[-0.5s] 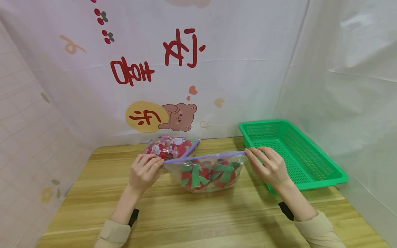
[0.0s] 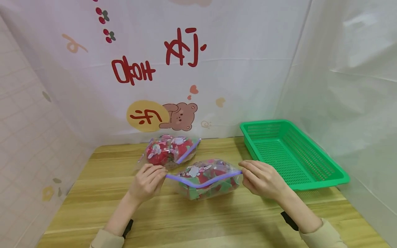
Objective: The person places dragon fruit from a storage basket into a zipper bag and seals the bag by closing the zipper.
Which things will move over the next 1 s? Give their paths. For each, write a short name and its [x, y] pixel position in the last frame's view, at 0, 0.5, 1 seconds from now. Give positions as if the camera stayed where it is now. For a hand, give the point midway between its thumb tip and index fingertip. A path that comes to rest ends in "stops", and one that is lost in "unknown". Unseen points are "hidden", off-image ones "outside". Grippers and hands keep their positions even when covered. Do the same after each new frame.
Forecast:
clear zipper bag of dragon fruit with a purple seal: [207, 179] [214, 177] [212, 171]
left hand: [166, 175] [194, 188] [188, 182]

